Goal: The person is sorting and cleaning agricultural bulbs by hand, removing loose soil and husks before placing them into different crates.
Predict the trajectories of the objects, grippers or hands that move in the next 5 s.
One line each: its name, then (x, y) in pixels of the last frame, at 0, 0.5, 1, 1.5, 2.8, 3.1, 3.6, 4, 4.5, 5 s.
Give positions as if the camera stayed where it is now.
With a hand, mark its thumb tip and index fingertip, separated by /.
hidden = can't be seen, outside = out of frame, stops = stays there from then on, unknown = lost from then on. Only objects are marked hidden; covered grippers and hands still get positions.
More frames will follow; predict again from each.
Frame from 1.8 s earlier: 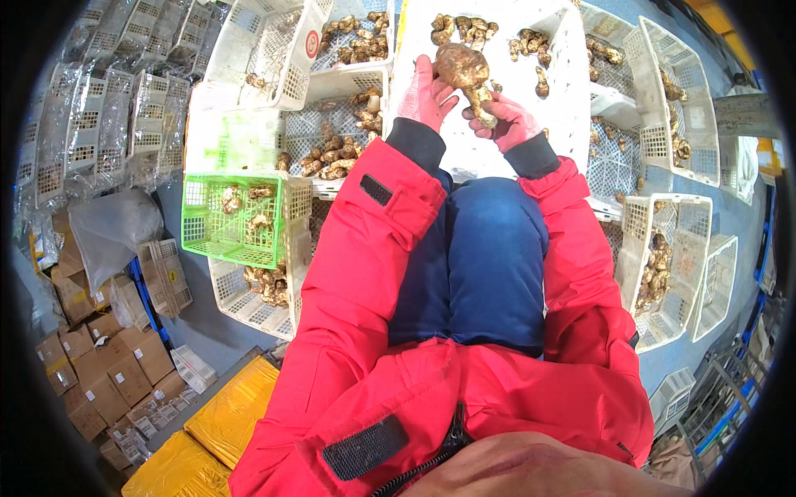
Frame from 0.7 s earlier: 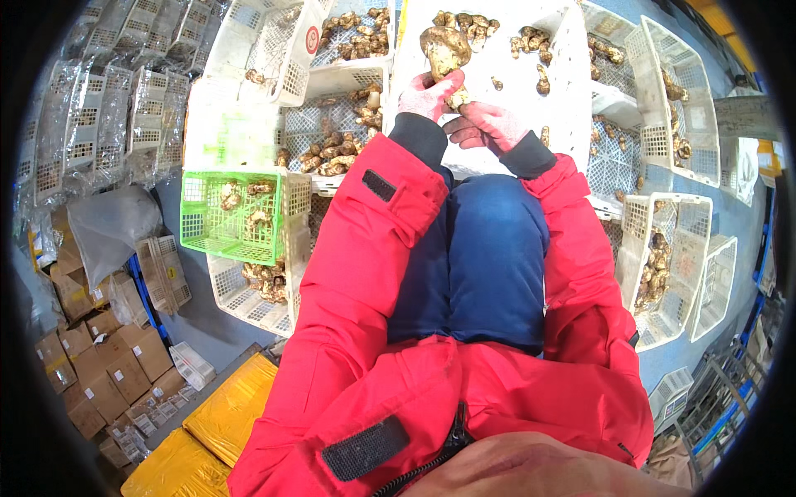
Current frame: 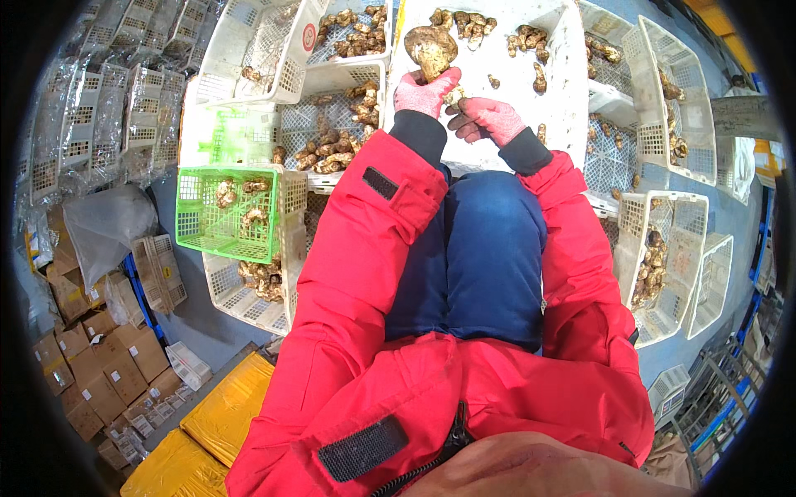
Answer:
large broad-capped mushroom: (435, 60) (465, 67) (489, 86) (503, 83) (451, 58) (460, 49) (436, 54) (424, 46) (471, 58) (605, 49)
left hand: (451, 73)/(434, 66) (463, 79)/(453, 76) (472, 81)/(467, 78) (452, 71)/(454, 73) (446, 64)/(456, 68) (450, 57)/(470, 64) (456, 68)/(464, 67) (443, 59)/(457, 57) (488, 85)/(485, 81) (484, 94)/(483, 95)
right hand: (470, 105)/(453, 109) (469, 110)/(452, 103) (468, 106)/(454, 103) (479, 98)/(469, 97) (496, 87)/(482, 86) (498, 80)/(470, 92) (480, 94)/(472, 82) (506, 83)/(491, 75) (504, 96)/(489, 91) (610, 47)/(607, 43)

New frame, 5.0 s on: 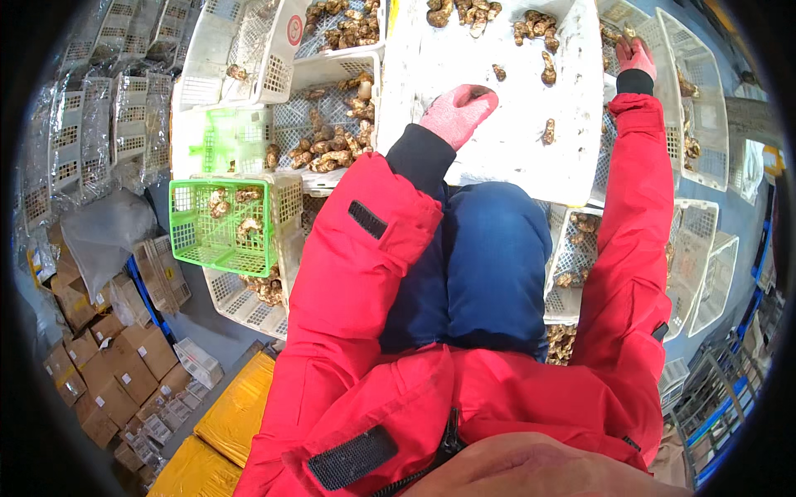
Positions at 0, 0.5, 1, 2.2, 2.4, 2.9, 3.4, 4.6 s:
small brown mushroom: (549, 68) (521, 46) (492, 26) (475, 59) (456, 48) (452, 51) (475, 48) hidden
left hand: (496, 98)/(494, 95) (512, 129)/(510, 121) (489, 90)/(491, 93) (474, 67)/(487, 71) (461, 63)/(474, 64) (459, 66)/(459, 59) (480, 73)/(486, 71) (250, 228)/(260, 200)
right hand: (631, 41)/(627, 37) (546, 62)/(559, 58) (511, 31)/(510, 15) (499, 83)/(500, 59) (491, 95)/(483, 75) (504, 86)/(492, 69) (501, 87)/(482, 81) (528, 82)/(517, 79)

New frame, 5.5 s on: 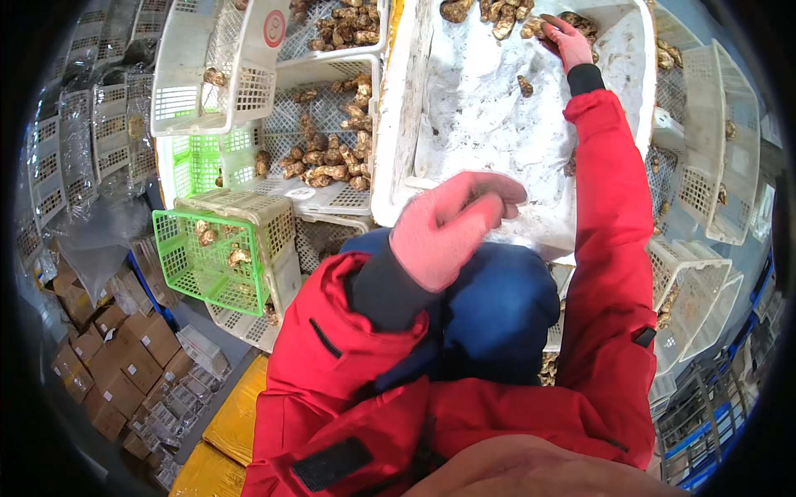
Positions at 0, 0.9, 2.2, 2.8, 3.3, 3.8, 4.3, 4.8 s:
stubby thick mushroom: (536, 27) (484, 128) (474, 139) (450, 152) (343, 216) hidden hidden hidden
left hand: (492, 205)/(511, 193) (475, 151)/(499, 154) (420, 113)/(472, 111) (398, 121)/(432, 93) (293, 216)/(308, 172) (211, 334)/(202, 324) (458, 268)/(478, 227) (456, 273)/(486, 239)
right hand: (546, 26)/(543, 18) (544, 124)/(495, 91) (507, 171)/(504, 100) (487, 183)/(487, 135) (545, 146)/(535, 116) (572, 126)/(557, 110) (518, 53)/(515, 38) (500, 35)/(495, 30)

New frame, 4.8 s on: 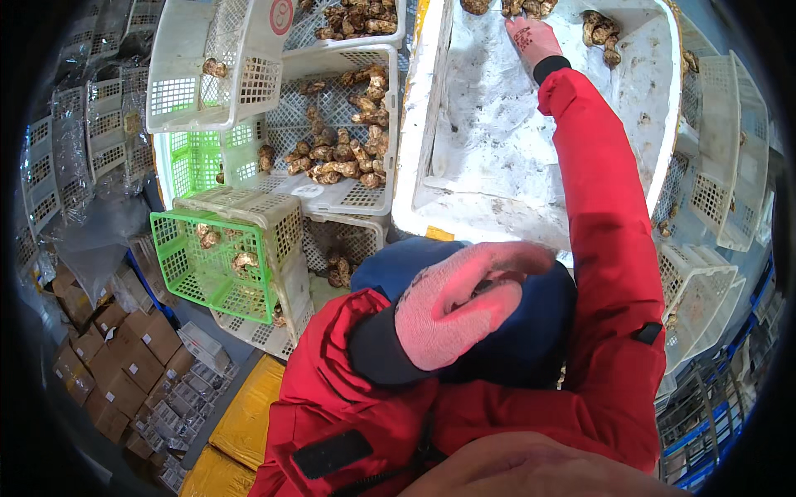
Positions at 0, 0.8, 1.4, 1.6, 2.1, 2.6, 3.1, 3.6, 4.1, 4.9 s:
long pale-stemmed mushroom: hidden (527, 12) (524, 26) (507, 112) (481, 171) (492, 171) (477, 156) (229, 260) stops
curved brown mushroom: hidden hidden hidden hidden hidden hidden hidden hidden (567, 23) outside
left hand: (501, 293)/(532, 257) (509, 285)/(539, 262) (470, 213)/(495, 189) (444, 172)/(455, 135) (436, 154)/(455, 121) (456, 154)/(477, 128) (434, 129)/(438, 108) (215, 277)/(225, 260) (352, 226)/(416, 189) (467, 219)/(509, 221)
right hand: (519, 31)/(514, 25) (519, 32)/(538, 25) (541, 58)/(529, 35) (562, 142)/(524, 115) (498, 223)/(485, 155) (541, 179)/(492, 164) (539, 190)/(499, 152) (531, 194)/(492, 157) (614, 106)/(591, 85) (540, 7)/(550, 1)

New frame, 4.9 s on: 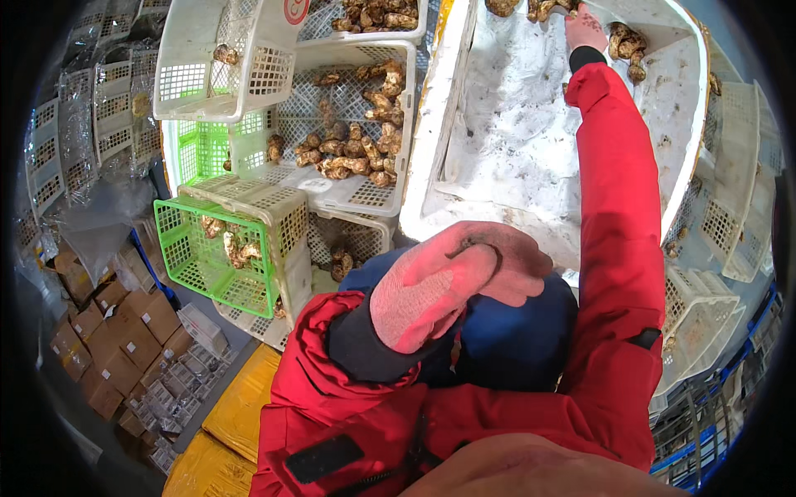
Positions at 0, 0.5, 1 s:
curved brown mushroom: (568, 5) (616, 43) (561, 120)
left hand: (478, 247)/(521, 248) (517, 224)/(542, 209) (490, 165)/(515, 135)
right hand: (565, 15)/(576, 9) (629, 66)/(617, 30) (567, 175)/(573, 101)

